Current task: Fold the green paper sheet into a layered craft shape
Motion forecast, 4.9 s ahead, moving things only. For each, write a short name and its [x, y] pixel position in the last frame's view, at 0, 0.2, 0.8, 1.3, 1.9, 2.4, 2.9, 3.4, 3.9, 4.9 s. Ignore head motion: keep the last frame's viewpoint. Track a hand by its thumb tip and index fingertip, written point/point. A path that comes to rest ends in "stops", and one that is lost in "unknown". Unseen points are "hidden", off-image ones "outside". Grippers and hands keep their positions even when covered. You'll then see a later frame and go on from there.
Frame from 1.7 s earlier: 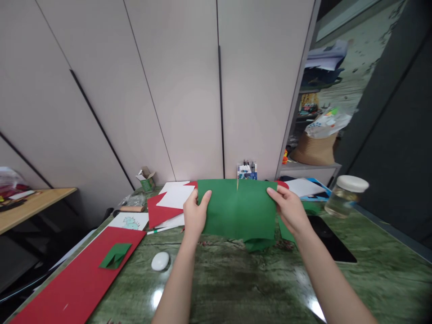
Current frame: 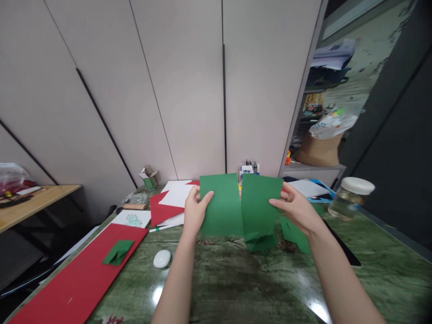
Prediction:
green paper sheet: [240, 205] [242, 199] [247, 196] [249, 194] [250, 193] [245, 190] stops
left hand: [212, 192]/[208, 187] [210, 191]/[201, 180] [223, 203]/[221, 186] [225, 203]/[220, 181] [226, 203]/[220, 182] [226, 207]/[216, 181] [225, 207]/[222, 186] stops
right hand: [271, 199]/[269, 182] [275, 193]/[277, 188] [282, 186]/[282, 187] [288, 187]/[286, 196] [289, 186]/[288, 196] [280, 189]/[280, 188] [285, 187]/[283, 193] stops

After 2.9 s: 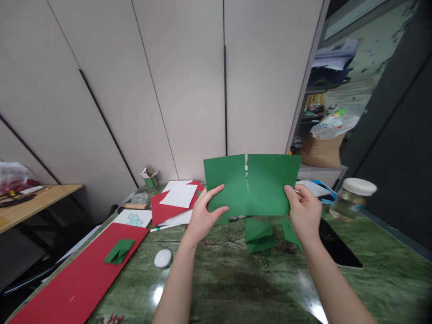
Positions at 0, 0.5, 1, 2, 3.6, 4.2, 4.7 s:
green paper sheet: [248, 189] [248, 190] [248, 190] [247, 189] [205, 181] [236, 191] [238, 193]
green paper half-sheet: hidden hidden hidden hidden [262, 203] [263, 242] [263, 242]
left hand: [226, 206]/[223, 186] [226, 206]/[222, 186] [226, 206]/[222, 185] [225, 205]/[222, 185] [208, 200]/[201, 181] [232, 213]/[231, 191] [235, 216]/[234, 193]
right hand: [286, 187]/[284, 193] [285, 188]/[284, 194] [285, 188]/[283, 194] [285, 188]/[284, 195] [270, 199]/[273, 189] [256, 208]/[264, 179] [256, 212]/[267, 183]

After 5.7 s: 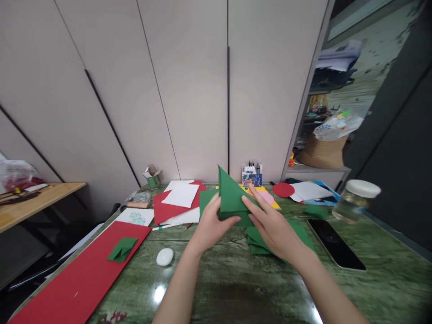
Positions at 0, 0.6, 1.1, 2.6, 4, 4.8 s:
green paper sheet: [234, 198] [232, 198] [233, 214] [242, 248] [248, 229] [238, 222]
left hand: [240, 217]/[238, 196] [239, 212]/[235, 194] [236, 211]/[237, 212] [249, 231]/[257, 227] [238, 215]/[241, 195] [240, 209]/[219, 181]
right hand: [254, 215]/[241, 197] [256, 216]/[238, 200] [252, 217]/[245, 199] [244, 229]/[243, 195] [245, 224]/[241, 194] [244, 221]/[242, 200]

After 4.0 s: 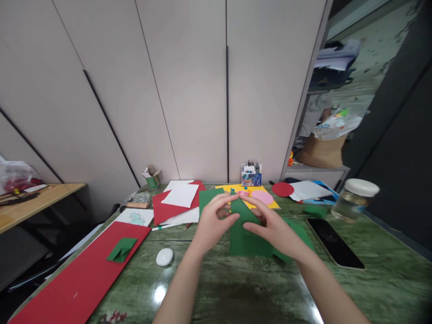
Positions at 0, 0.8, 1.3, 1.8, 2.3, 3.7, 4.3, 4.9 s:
green paper sheet: [247, 229] [238, 222] [242, 234] [244, 228] [242, 226] [241, 227] stops
left hand: [238, 216]/[240, 196] [239, 209]/[218, 181] [247, 225]/[247, 193] [242, 223]/[244, 202] [241, 220]/[243, 207] [238, 220]/[242, 207] [238, 222]/[241, 210] [238, 223]/[242, 211]
right hand: [245, 224]/[240, 194] [244, 221]/[241, 200] [250, 210]/[247, 203] [258, 203]/[262, 209] [254, 208]/[249, 205] [261, 204]/[265, 211] [261, 206]/[265, 211] [264, 205]/[267, 208]

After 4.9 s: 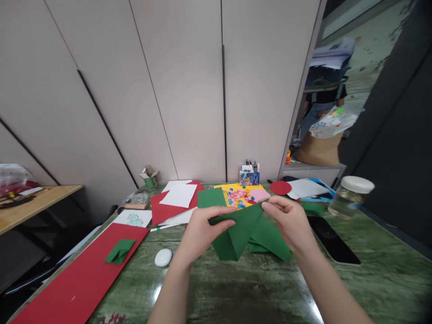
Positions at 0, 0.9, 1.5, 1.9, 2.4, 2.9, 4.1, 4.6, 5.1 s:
right hand: [260, 204]/[263, 207] [266, 200]/[263, 203] [254, 207]/[267, 221] [254, 207]/[270, 221] [252, 208]/[260, 219] [253, 209]/[265, 222] [259, 206]/[269, 220] [260, 204]/[262, 211] [262, 203]/[265, 213]

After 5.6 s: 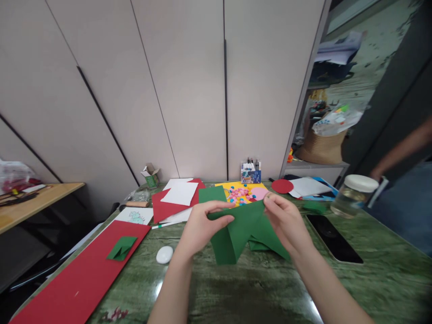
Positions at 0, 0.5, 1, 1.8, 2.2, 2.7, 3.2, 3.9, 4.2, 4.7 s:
green paper sheet: [236, 228] [237, 222] [238, 219] [238, 219] [239, 220] [238, 224] stops
right hand: [264, 198]/[270, 212] [255, 202]/[262, 213] [255, 204]/[264, 216] [254, 205]/[263, 216] [255, 205]/[265, 216] [267, 199]/[269, 208] [268, 199]/[268, 202] [271, 197]/[275, 208] stops

